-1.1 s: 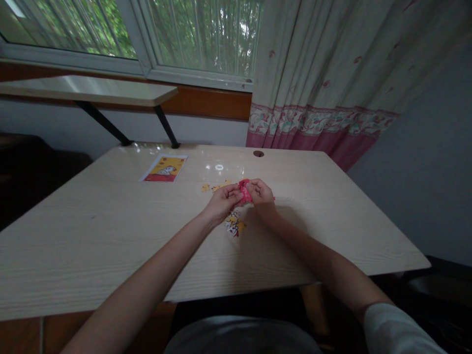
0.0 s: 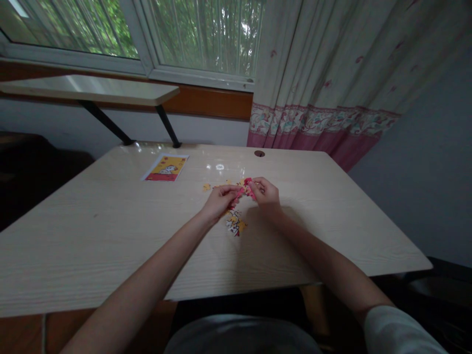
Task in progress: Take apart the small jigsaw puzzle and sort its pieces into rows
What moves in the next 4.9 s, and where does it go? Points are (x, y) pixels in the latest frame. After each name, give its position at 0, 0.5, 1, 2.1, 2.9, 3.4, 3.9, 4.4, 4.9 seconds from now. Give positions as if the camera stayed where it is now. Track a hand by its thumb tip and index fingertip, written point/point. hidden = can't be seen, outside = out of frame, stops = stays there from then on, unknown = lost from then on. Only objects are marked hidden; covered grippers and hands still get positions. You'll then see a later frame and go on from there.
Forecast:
left hand: (241, 194)/(242, 191) (242, 193)/(240, 190) (241, 192)/(240, 189) (239, 190)/(239, 189) (232, 188)/(232, 188) (235, 190)/(236, 193) (230, 194)/(230, 190) (234, 199)/(235, 196) (225, 213)/(225, 204)
right hand: (249, 184)/(248, 186) (243, 192)/(243, 193) (243, 192)/(244, 193) (241, 195)/(241, 195) (243, 192)/(245, 192) (242, 194)/(241, 190) (245, 197)/(245, 197) (243, 201)/(245, 201) (240, 210)/(240, 207)

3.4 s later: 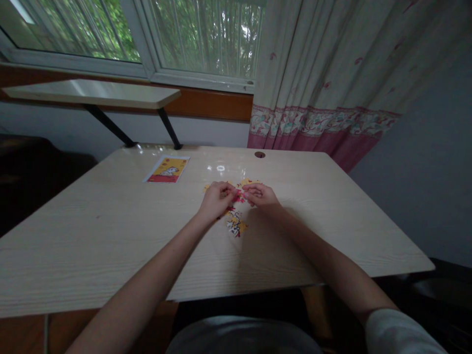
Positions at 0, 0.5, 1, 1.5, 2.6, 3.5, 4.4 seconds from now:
left hand: (236, 191)/(237, 194) (231, 195)/(231, 191) (235, 200)/(236, 197) (226, 214)/(226, 205) (234, 200)/(230, 196) (240, 197)/(236, 194) (241, 201)/(239, 192)
right hand: (243, 195)/(242, 191) (245, 198)/(246, 198) (244, 202)/(245, 202) (241, 211)/(241, 208) (244, 201)/(244, 201) (242, 196)/(244, 204) (242, 196)/(245, 203)

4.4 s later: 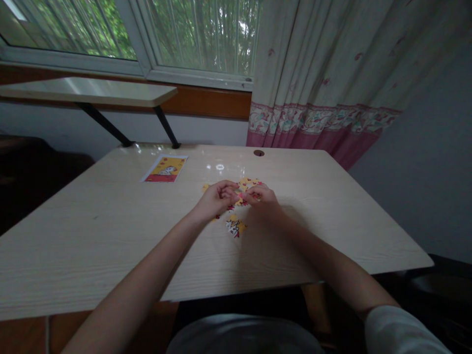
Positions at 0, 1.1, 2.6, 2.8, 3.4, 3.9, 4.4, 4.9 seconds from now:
left hand: (240, 200)/(238, 191) (213, 200)/(215, 199) (228, 207)/(227, 211) (240, 208)/(236, 207) (238, 194)/(234, 192) (240, 198)/(238, 193) (241, 201)/(236, 191) (236, 198)/(236, 200)
right hand: (241, 195)/(245, 201) (251, 201)/(252, 201) (245, 210)/(244, 204) (242, 202)/(244, 198) (244, 197)/(247, 192) (242, 197)/(243, 195) (242, 196)/(245, 198) (241, 204)/(245, 200)

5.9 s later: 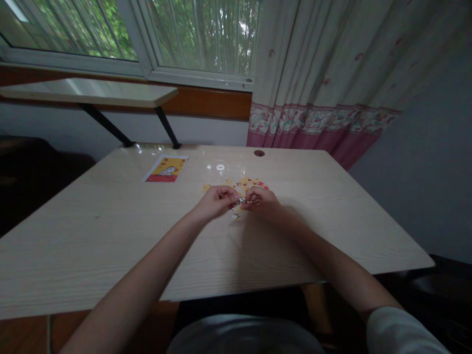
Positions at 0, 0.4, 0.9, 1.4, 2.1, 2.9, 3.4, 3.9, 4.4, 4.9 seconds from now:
yellow and red jigsaw puzzle pieces: (240, 199) (237, 197) (238, 199) (235, 207) (221, 212) (151, 216) (139, 204) (139, 205) (148, 204) (145, 208)
left hand: (241, 196)/(238, 202) (224, 194)/(221, 185) (228, 195)/(224, 183) (229, 197)/(227, 188) (221, 226)/(213, 195) (147, 225)/(148, 201) unknown
right hand: (240, 208)/(248, 201) (252, 195)/(253, 188) (238, 189)/(239, 177) (237, 206)/(232, 191) (224, 230)/(217, 194) (152, 232)/(148, 201) (133, 213)/(140, 196) (140, 202)/(151, 184) (138, 215)/(155, 192) (177, 199)/(175, 180)

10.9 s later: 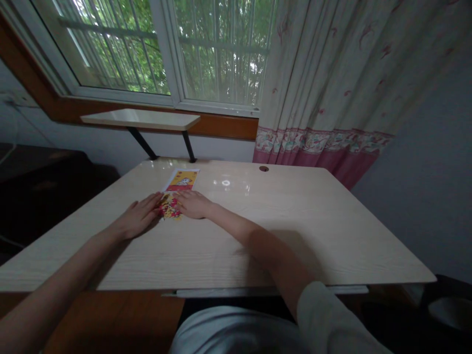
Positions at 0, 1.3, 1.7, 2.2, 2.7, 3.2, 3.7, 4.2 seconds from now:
yellow and red jigsaw puzzle pieces: (170, 206) (227, 208) (251, 208) (259, 210) (250, 211) stops
yellow and red picture card: (182, 180) (182, 180) (182, 180) (182, 180) (182, 180) (193, 179) (232, 180) (231, 179)
left hand: (158, 207)/(162, 196) (224, 211)/(222, 200) (248, 210)/(246, 199) (256, 210)/(255, 200) (233, 190)/(232, 191) (207, 188)/(203, 188) (221, 193)/(221, 190) (229, 193)/(230, 190)
right hand: (173, 206)/(173, 196) (226, 212)/(225, 201) (250, 212)/(248, 200) (259, 212)/(255, 202) (260, 211)/(256, 204) (259, 218)/(256, 200) stops

